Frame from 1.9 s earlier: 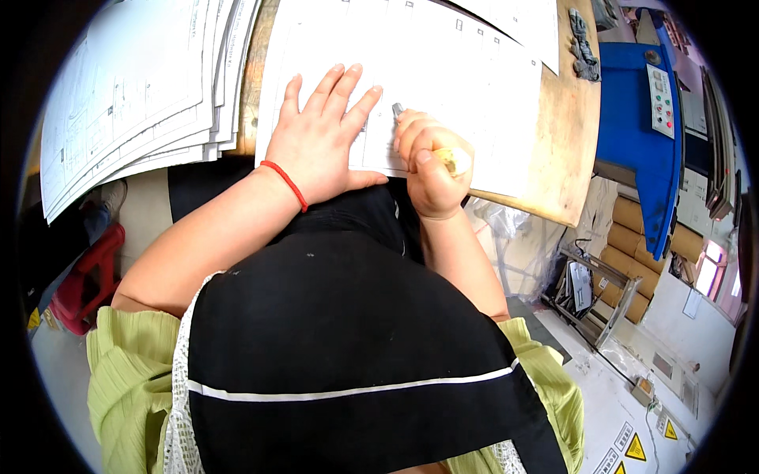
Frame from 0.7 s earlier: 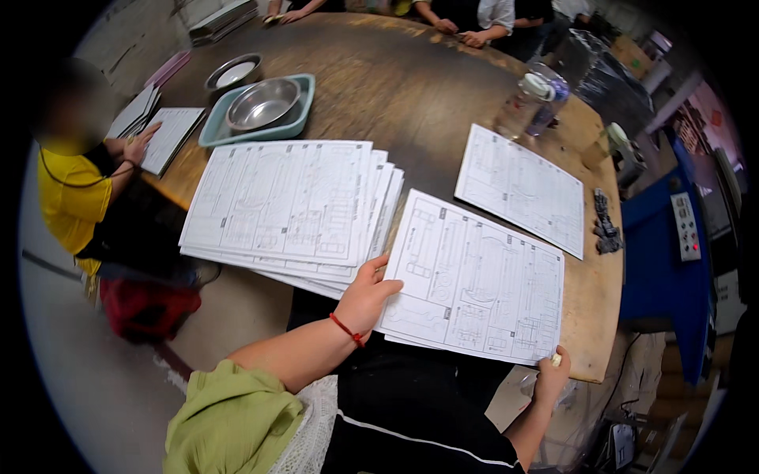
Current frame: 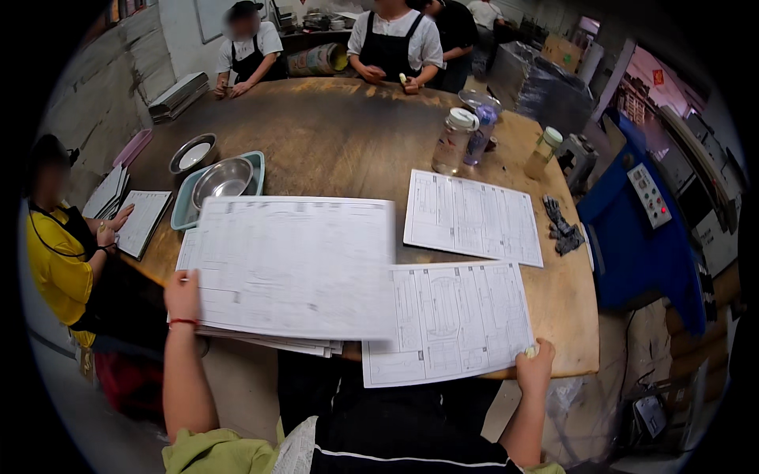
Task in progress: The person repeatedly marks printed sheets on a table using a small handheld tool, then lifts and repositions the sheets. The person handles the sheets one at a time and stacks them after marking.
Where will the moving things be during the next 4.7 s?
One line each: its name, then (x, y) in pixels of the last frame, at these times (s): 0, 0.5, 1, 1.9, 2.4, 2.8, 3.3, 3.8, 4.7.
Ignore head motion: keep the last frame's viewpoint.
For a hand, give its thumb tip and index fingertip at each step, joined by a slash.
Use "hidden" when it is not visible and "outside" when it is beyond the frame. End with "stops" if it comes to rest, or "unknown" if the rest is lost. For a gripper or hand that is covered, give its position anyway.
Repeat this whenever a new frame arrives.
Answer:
yellow-handled curved marking tool: (531, 351) (524, 354) (535, 357) (459, 278) (447, 343) (502, 342) (520, 291) (510, 335) (518, 361)
white printed diagram sheet: (291, 268) (254, 278) stops
left hand: (197, 276)/(191, 276) (383, 364)/(395, 334) (424, 379)/(439, 340) (436, 378)/(436, 345) (432, 377)/(433, 346) (444, 377)/(448, 343) (470, 382)/(482, 341) stops
right hand: (522, 355)/(539, 340) (509, 355)/(534, 344) (520, 355)/(532, 345) (449, 280)/(448, 288) (436, 346)/(438, 350) (492, 343)/(489, 349) (520, 289)/(521, 299) (500, 338)/(502, 344) (507, 366)/(509, 370)

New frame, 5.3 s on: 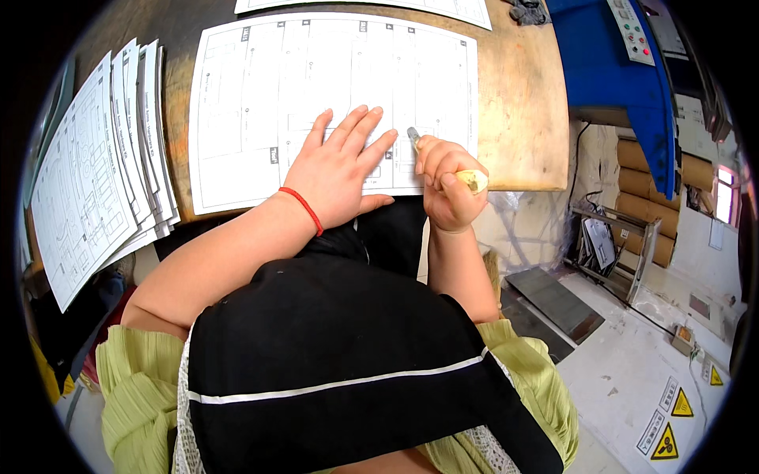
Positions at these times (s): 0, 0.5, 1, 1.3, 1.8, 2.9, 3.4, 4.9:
yellow-handled curved marking tool: (455, 172) (435, 221) (361, 179) (325, 171) (339, 208) (493, 167) (434, 121) (299, 106)
white printed diagram sheet: (336, 104) (336, 104) (336, 104) (336, 104) (336, 104) (335, 93) (195, 93) (77, 196)
thin stack of printed diagram sheets: (391, 5) (391, 5) (391, 5) (391, 5) (391, 5) (391, 5) (391, 5) outside
left hand: (385, 195)/(393, 130) (383, 192)/(390, 129) (298, 196)/(270, 113) (302, 193)/(276, 114) (301, 191)/(277, 115) (242, 156)/(197, 106) (77, 194)/(72, 185) (131, 153)/(137, 128)
right hand: (439, 180)/(441, 187) (419, 223)/(424, 227) (369, 180)/(373, 198) (327, 175)/(330, 185) (347, 210)/(349, 224) (478, 168)/(499, 154) (416, 127)/(422, 113) (506, 89)/(508, 62)

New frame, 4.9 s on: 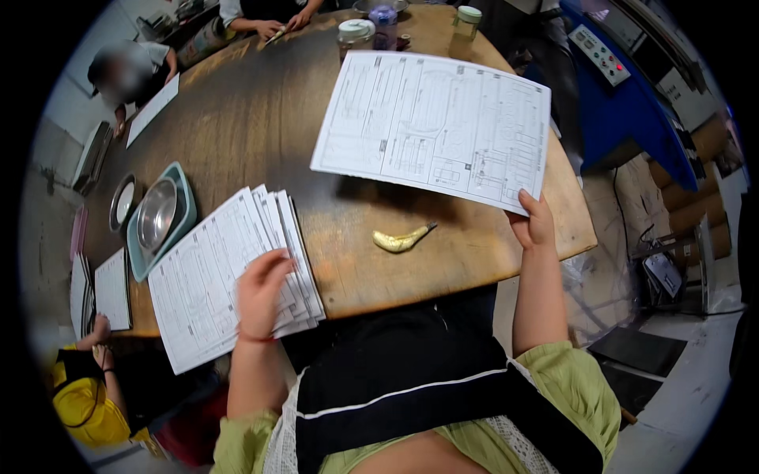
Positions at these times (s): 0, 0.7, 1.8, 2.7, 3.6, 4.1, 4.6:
thin stack of printed diagram sheets: (436, 128) (342, 172) (308, 154) (281, 177) (424, 230) (464, 250) (540, 324)
left hand: (284, 267)/(284, 251) (353, 241)/(348, 219) (234, 174)/(249, 170) (219, 280)/(232, 245) (283, 302)/(285, 258) (287, 313)/(297, 260) (382, 307)/(397, 265)
right hand: (519, 192)/(516, 170) (483, 249)/(469, 212) (451, 205)/(443, 178) (466, 230)/(458, 195) (509, 270)/(503, 247) (529, 283)/(518, 244) (554, 393)/(553, 379)

